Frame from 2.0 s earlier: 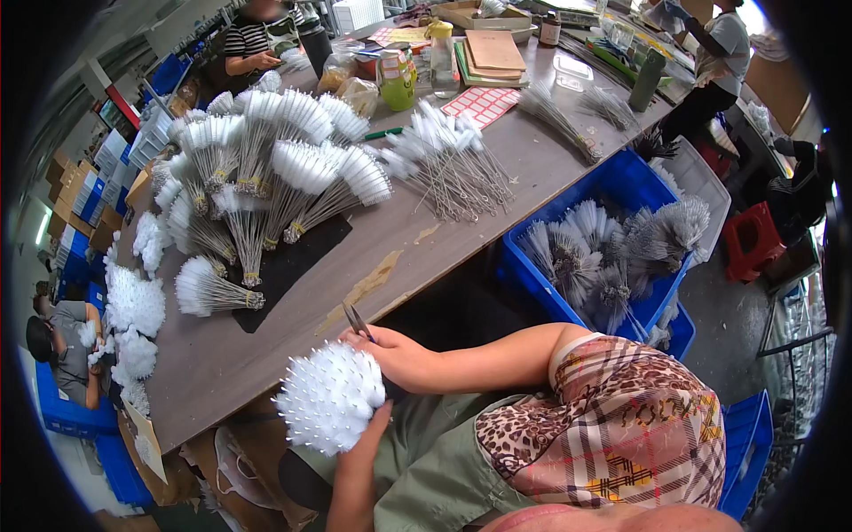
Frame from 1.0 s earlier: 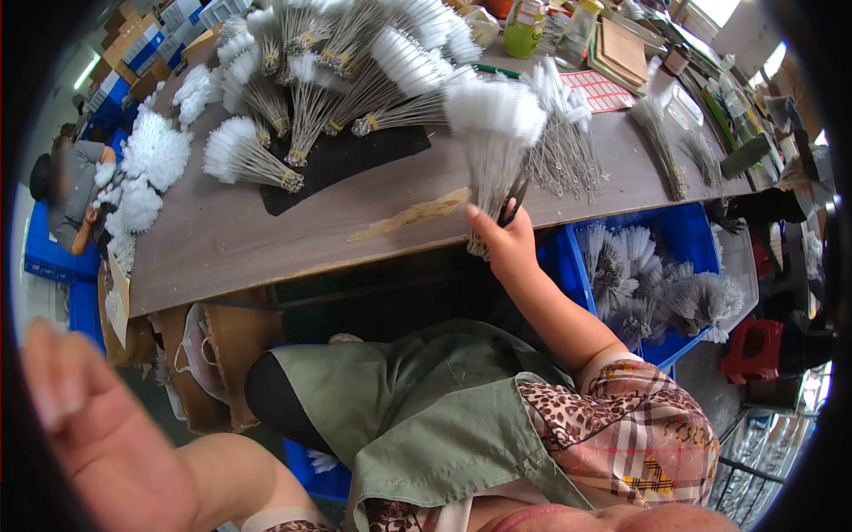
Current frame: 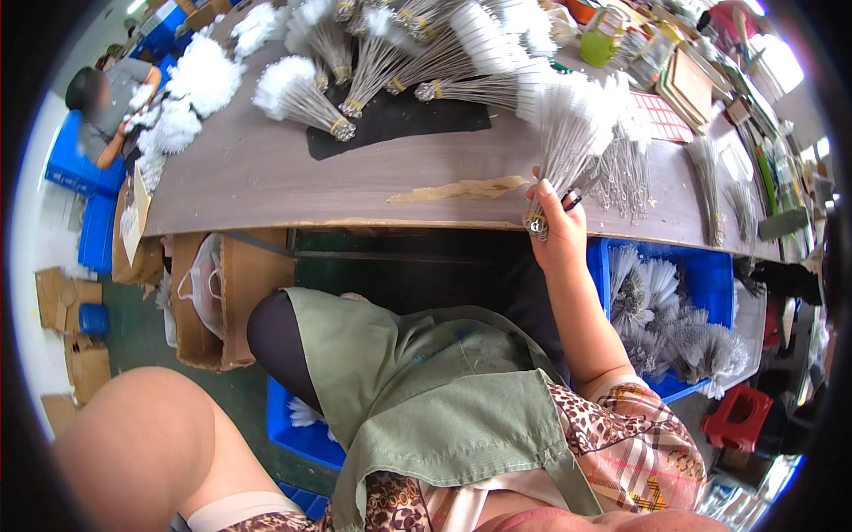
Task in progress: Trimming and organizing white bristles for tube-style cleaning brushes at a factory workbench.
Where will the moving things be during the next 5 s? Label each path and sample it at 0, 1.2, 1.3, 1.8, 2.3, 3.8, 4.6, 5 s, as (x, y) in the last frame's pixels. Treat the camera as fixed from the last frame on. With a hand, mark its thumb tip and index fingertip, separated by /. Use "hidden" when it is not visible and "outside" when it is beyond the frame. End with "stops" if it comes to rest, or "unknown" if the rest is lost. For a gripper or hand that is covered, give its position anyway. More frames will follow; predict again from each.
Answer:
bundle of white tube brushes: (570, 141) (567, 151) (558, 146) (575, 152) (557, 143) (344, 234) (401, 258) (401, 258)
blue-handled thread snips: (574, 197) (568, 197) (561, 196) (574, 201) (558, 197) (467, 254) (508, 248) (456, 304)
left hand: (57, 221)/(68, 176) (631, 490)/(627, 460) (627, 493)/(622, 465) outside/(633, 523) (371, 502)/(373, 460) (394, 274)/(391, 245) (434, 252)/(437, 232) (437, 260)/(445, 233)
right hand: (542, 185)/(537, 170) (535, 188)/(531, 186) (533, 188)/(529, 186) (536, 190)/(534, 187) (523, 190)/(526, 188) (445, 262)/(436, 235) (478, 253)/(469, 250) (455, 275)/(441, 260)

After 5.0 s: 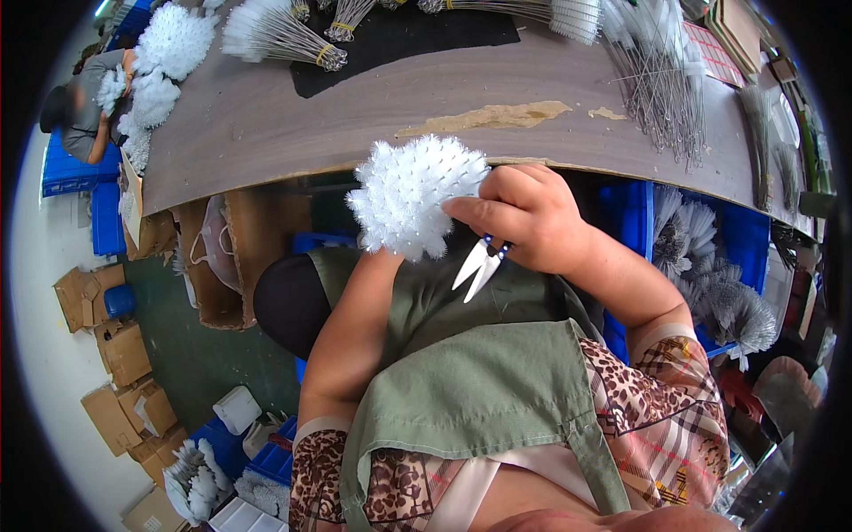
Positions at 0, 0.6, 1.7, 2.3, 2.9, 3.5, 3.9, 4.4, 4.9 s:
bundle of white tube brushes: (415, 196) (425, 192) (433, 200) (446, 205) (418, 209) (415, 218) (410, 218) (414, 207) (422, 201)
blue-handled thread snips: (483, 261) (489, 263) (483, 290) (450, 300) (569, 216) (554, 222) (547, 220) (540, 211) (537, 219)
left hand: (458, 196)/(466, 164) (457, 197)/(472, 161) (395, 176)/(428, 161) (398, 178)/(414, 171) (457, 206)/(467, 178) (453, 212)/(455, 193) (447, 209)/(450, 188) (450, 201)/(460, 171) (455, 202)/(469, 169)
right hand: (481, 222)/(464, 207) (490, 218)/(477, 203) (459, 256)/(450, 243) (459, 262)/(442, 243) (510, 222)/(515, 227) (500, 229)/(494, 225) (496, 233)/(489, 227) (491, 222)/(489, 213) (484, 227)/(486, 224)

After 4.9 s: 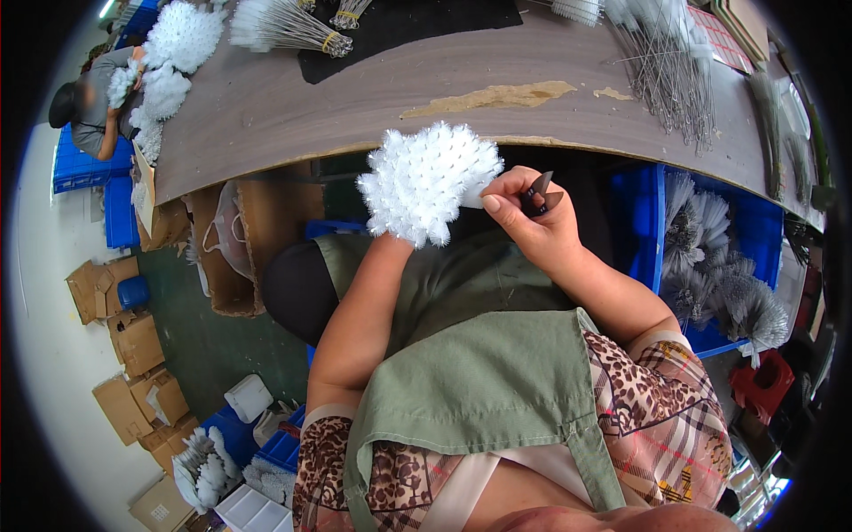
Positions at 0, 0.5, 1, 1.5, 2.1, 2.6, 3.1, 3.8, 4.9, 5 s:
bundle of white tube brushes: (426, 182) (435, 180) (427, 186) (414, 184) (409, 185) (387, 172) (405, 159) (419, 177) (434, 204) (436, 203)
blue-handled thread snips: (539, 197) (541, 190) (569, 204) (544, 207) (528, 186) (565, 174) (505, 184) (496, 175) (493, 168) (494, 167)
left hand: (460, 183)/(472, 151) (467, 181)/(480, 147) (448, 192)/(449, 158) (397, 203)/(396, 167) (344, 196)/(359, 168) (325, 188)/(347, 159) (403, 190)/(367, 158) (450, 209)/(442, 168) (449, 200)/(448, 165) (447, 199)/(445, 166)
right hand: (485, 205)/(488, 202) (491, 197)/(490, 198) (513, 208)/(513, 195) (492, 215)/(491, 213) (487, 207)/(488, 212) (515, 188)/(511, 190) (459, 215)/(464, 172) (451, 211)/(450, 178) (451, 221)/(450, 192) (451, 221)/(450, 192)

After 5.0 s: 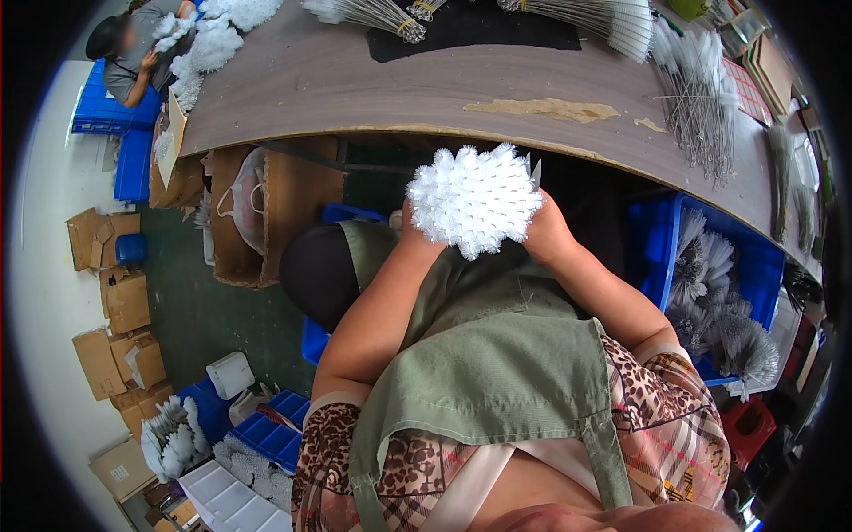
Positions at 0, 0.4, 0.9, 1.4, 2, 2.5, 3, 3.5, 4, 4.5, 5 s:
bundle of white tube brushes: (474, 199) (471, 202) (465, 198) (458, 196) (450, 204) (432, 199) (431, 197) (433, 198) (439, 197) (452, 199) (462, 184)
blue-handled thread snips: (535, 174) (532, 177) (530, 178) (524, 179) (521, 186) (554, 198) (555, 196) (554, 196) (554, 199) (553, 187) (553, 177)
left hand: (484, 198)/(487, 167) (487, 203)/(488, 172) (493, 206)/(496, 168) (487, 202)/(491, 168) (493, 208)/(493, 175) (470, 201)/(463, 175) (477, 199)/(469, 173) (469, 196)/(463, 176) (474, 199)/(471, 176) (480, 200)/(485, 169) (479, 204)/(480, 171)
right hand: (488, 218)/(490, 191) (488, 217)/(490, 191) (488, 220)/(489, 190) (485, 219)/(485, 195) (484, 218)/(484, 186) (507, 214)/(505, 210) (509, 217)/(500, 210) (505, 216)/(502, 208) (507, 218)/(503, 210) (517, 210)/(515, 168) (526, 194)/(513, 165)

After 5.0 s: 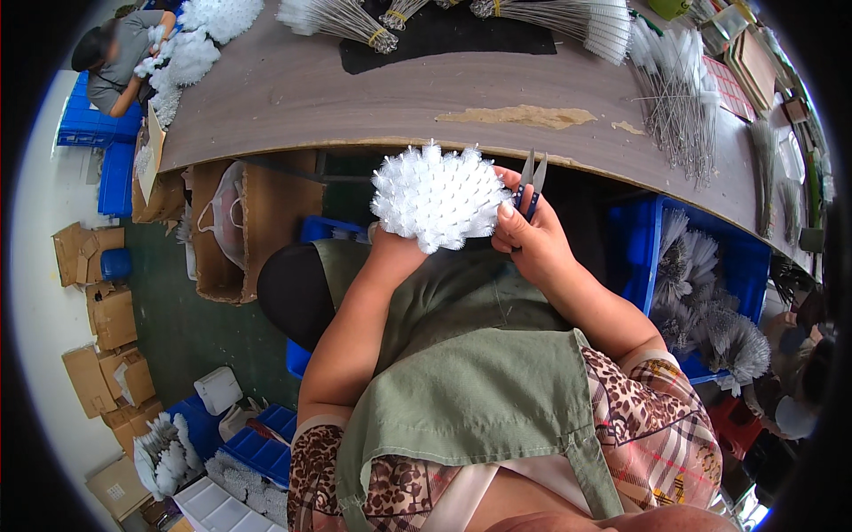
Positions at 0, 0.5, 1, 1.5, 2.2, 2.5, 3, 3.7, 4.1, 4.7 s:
bundle of white tube brushes: (438, 197) (440, 192) (438, 196) (440, 199) (413, 212) (432, 218) (441, 228) (446, 222) (444, 217) (424, 223)
blue-handled thread snips: (530, 188) (528, 186) (525, 188) (528, 186) (522, 184) (535, 160) (558, 164) (558, 150) (746, 375) (627, 272)
left hand: (456, 216)/(457, 182) (452, 229)/(447, 189) (458, 220)/(458, 183) (465, 228)/(471, 188) (442, 259)/(441, 240) (457, 265)/(455, 247) (469, 278)/(469, 262) (468, 274)/(465, 257) (470, 270)/(468, 256) (459, 271)/(457, 259)
right hand: (502, 206)/(489, 176) (504, 200)/(488, 175) (500, 205)/(486, 179) (501, 204)/(485, 177) (504, 184)/(484, 188) (496, 173)/(496, 160) (533, 182)/(522, 188) (543, 155)/(506, 165) (740, 345)/(706, 328) (690, 518)/(693, 474)

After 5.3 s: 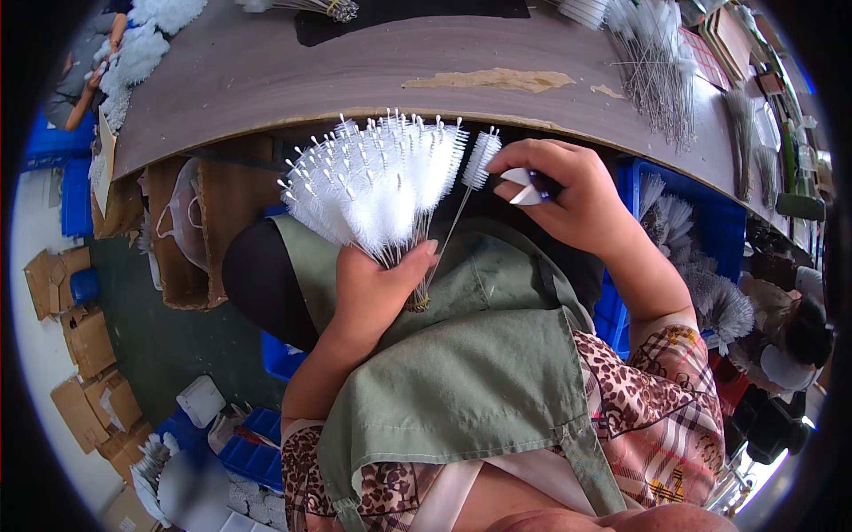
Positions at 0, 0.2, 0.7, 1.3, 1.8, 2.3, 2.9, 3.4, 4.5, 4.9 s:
bundle of white tube brushes: (379, 193) (384, 193) (390, 200) (387, 199) (370, 196) (379, 194) (389, 191) (391, 186) (397, 188) (385, 193)
blue-handled thread snips: (530, 186) (496, 196) (510, 242) (518, 233) (519, 216) (520, 207) (513, 204) (503, 196) (547, 98) (528, 111)
left hand: (422, 247)/(417, 232) (425, 248)/(420, 233) (432, 248)/(432, 241) (425, 251)/(423, 229) (417, 251)/(412, 232) (418, 253)/(410, 231) (424, 253)/(419, 237) (427, 250)/(422, 235) (424, 241)/(431, 219) (415, 244)/(416, 225)
right hand: (514, 185)/(501, 162) (503, 196)/(480, 160) (500, 219)/(490, 206) (487, 248)/(485, 259) (532, 238)/(535, 204) (532, 226)/(549, 209) (534, 212)/(536, 191) (523, 201)/(529, 200) (531, 125)/(506, 111) (520, 150)/(497, 129)

